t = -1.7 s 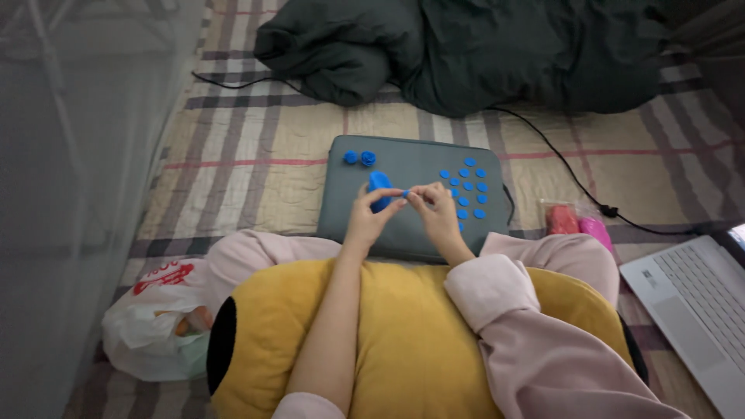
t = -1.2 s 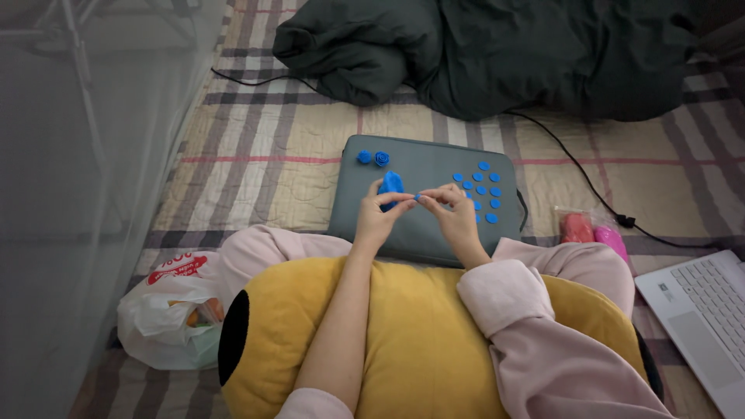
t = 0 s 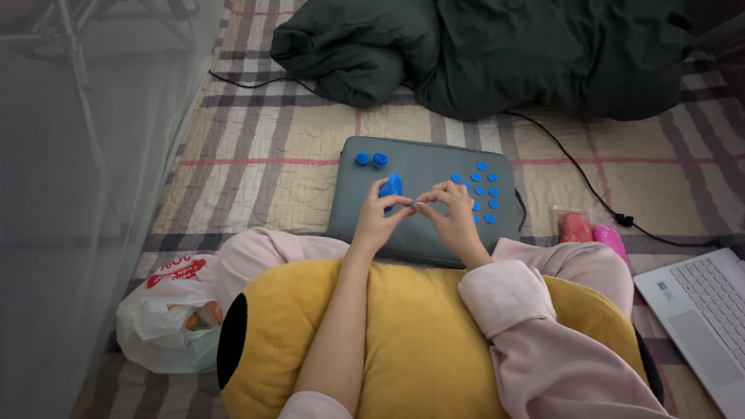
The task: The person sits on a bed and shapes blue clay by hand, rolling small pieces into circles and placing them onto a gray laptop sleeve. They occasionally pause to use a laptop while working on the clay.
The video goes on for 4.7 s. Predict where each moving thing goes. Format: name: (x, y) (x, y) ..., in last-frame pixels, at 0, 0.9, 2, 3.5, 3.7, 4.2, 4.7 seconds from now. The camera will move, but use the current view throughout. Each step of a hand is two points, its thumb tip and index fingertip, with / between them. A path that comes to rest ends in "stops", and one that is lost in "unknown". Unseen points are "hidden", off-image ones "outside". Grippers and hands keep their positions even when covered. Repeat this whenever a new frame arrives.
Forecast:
large lump of blue clay: (391, 190) (392, 191) (393, 195) (383, 195) (380, 194) (379, 200) (376, 202)
small blue clay disc: (414, 204) (412, 206) (414, 203) (445, 213) stops
left hand: (416, 209)/(413, 200) (419, 212)/(413, 205) (418, 211)/(412, 205) (408, 202)/(384, 167) (405, 193)/(379, 171) (400, 190)/(388, 207) (387, 190)/(380, 212)
right hand: (415, 206)/(416, 204) (415, 207)/(417, 194) (422, 198)/(422, 195) (590, 166)/(589, 169) (718, 205)/(678, 214) (720, 370)/(733, 368) (740, 366)/outside

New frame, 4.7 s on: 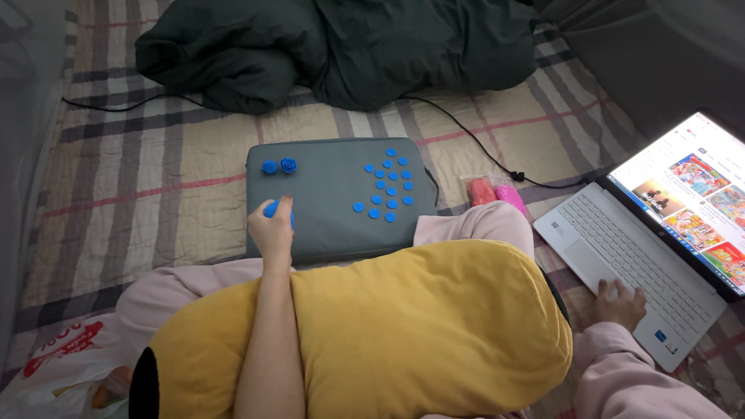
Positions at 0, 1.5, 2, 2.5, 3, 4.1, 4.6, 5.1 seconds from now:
large lump of blue clay: (275, 212) (284, 228) (286, 228) (284, 223) (292, 211) (302, 221) (310, 230) (309, 225)
left hand: (285, 197)/(282, 221) (272, 194)/(283, 212) (274, 196)/(284, 215) (273, 194)/(276, 199) (291, 198)/(280, 192) (310, 198)/(311, 203) (325, 209)/(321, 222) (316, 198)/(316, 217)
right hand: (603, 279)/(616, 280) (617, 277)/(625, 277) (605, 277)/(613, 277) (648, 292)/(667, 303) (649, 259)/(683, 276) (342, 201)/(327, 182) (319, 229)/(314, 205) (320, 206)/(320, 203)

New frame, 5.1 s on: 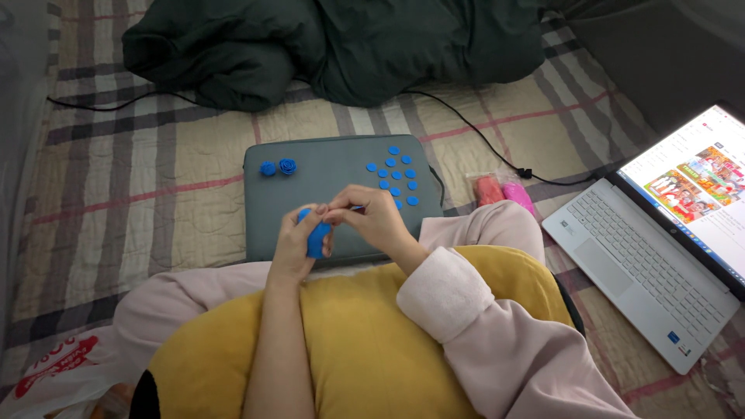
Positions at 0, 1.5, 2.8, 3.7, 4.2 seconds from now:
large lump of blue clay: (315, 234) (320, 234) (312, 243) (293, 231) (291, 226)
left hand: (322, 204)/(322, 224) (329, 207)/(327, 213) (329, 208)/(325, 225) (282, 194)/(294, 205) (280, 197)/(287, 202)

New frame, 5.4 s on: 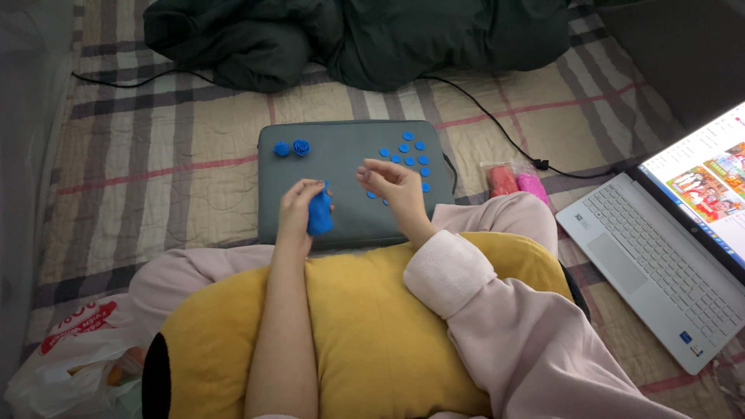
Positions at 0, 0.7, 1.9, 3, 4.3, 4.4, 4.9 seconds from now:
large lump of blue clay: (319, 212) (314, 201) (310, 188) (305, 185) stops
left hand: (321, 183)/(322, 187) (300, 169)/(302, 175) (247, 188)/(288, 172) (340, 190)/(333, 179) (339, 191)/(334, 185) (339, 195)/(335, 190) (341, 198)/(336, 192)
right hand: (367, 173)/(365, 163) (354, 184)/(356, 189) (298, 217)/(300, 210) (340, 186)/(341, 184) (339, 188)/(335, 178) (338, 191)/(337, 188) (338, 193)/(336, 181)

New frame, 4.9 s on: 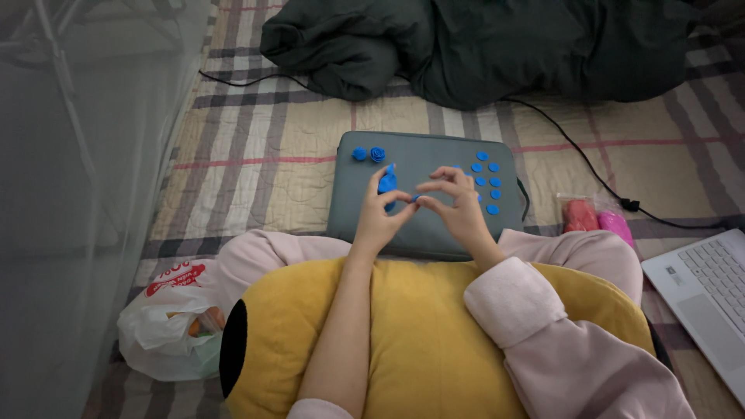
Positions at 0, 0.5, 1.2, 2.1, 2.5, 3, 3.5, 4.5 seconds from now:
large lump of blue clay: (388, 186) (387, 184) (387, 187) (385, 191) (385, 199) (397, 215) (396, 229) (398, 217)
small blue clay disc: (416, 198) (413, 200) (416, 201) (426, 186) (438, 192) stops
left hand: (419, 205)/(415, 199) (418, 207)/(413, 200) (422, 209)/(416, 197) (421, 204)/(413, 186) (397, 199)/(375, 177) (413, 209)/(405, 194) (411, 208)/(410, 208) (406, 197)/(405, 197)
right hand: (417, 200)/(417, 189) (416, 201)/(416, 197) (416, 199)/(416, 197) (433, 185)/(435, 185) (448, 188)/(449, 189) (416, 208)/(410, 187) (417, 212)/(415, 207) (426, 200)/(428, 193)

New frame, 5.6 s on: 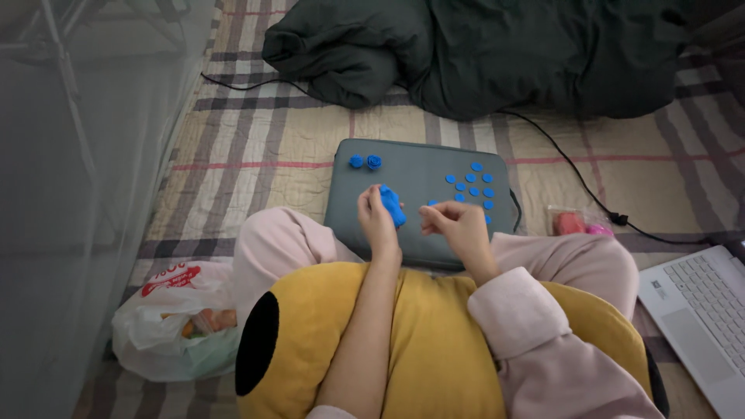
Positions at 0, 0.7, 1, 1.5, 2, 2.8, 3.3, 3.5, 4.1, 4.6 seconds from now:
large lump of blue clay: (392, 206) (388, 206) (410, 212) (405, 196) stops
small blue clay disc: hidden (414, 217) (436, 196) (436, 197) (432, 202) (436, 202) (437, 206) (438, 203) (434, 207) (432, 206)
left hand: (372, 185)/(380, 188) (364, 180)/(377, 183) (418, 191)/(420, 190) (436, 209)/(430, 196) (433, 208)/(429, 199) (442, 216)/(434, 204) (434, 214)/(434, 207) (440, 211)/(435, 206) (438, 213)/(433, 207) (436, 217)/(431, 208)
right hand: (425, 211)/(425, 211) (413, 227)/(414, 210) (439, 201)/(437, 190) (439, 199)/(438, 196) (435, 204)/(437, 199) (439, 202)/(438, 204) (437, 208)/(441, 207) (441, 203)/(440, 204) (443, 200)/(438, 193) (437, 206)/(434, 196)

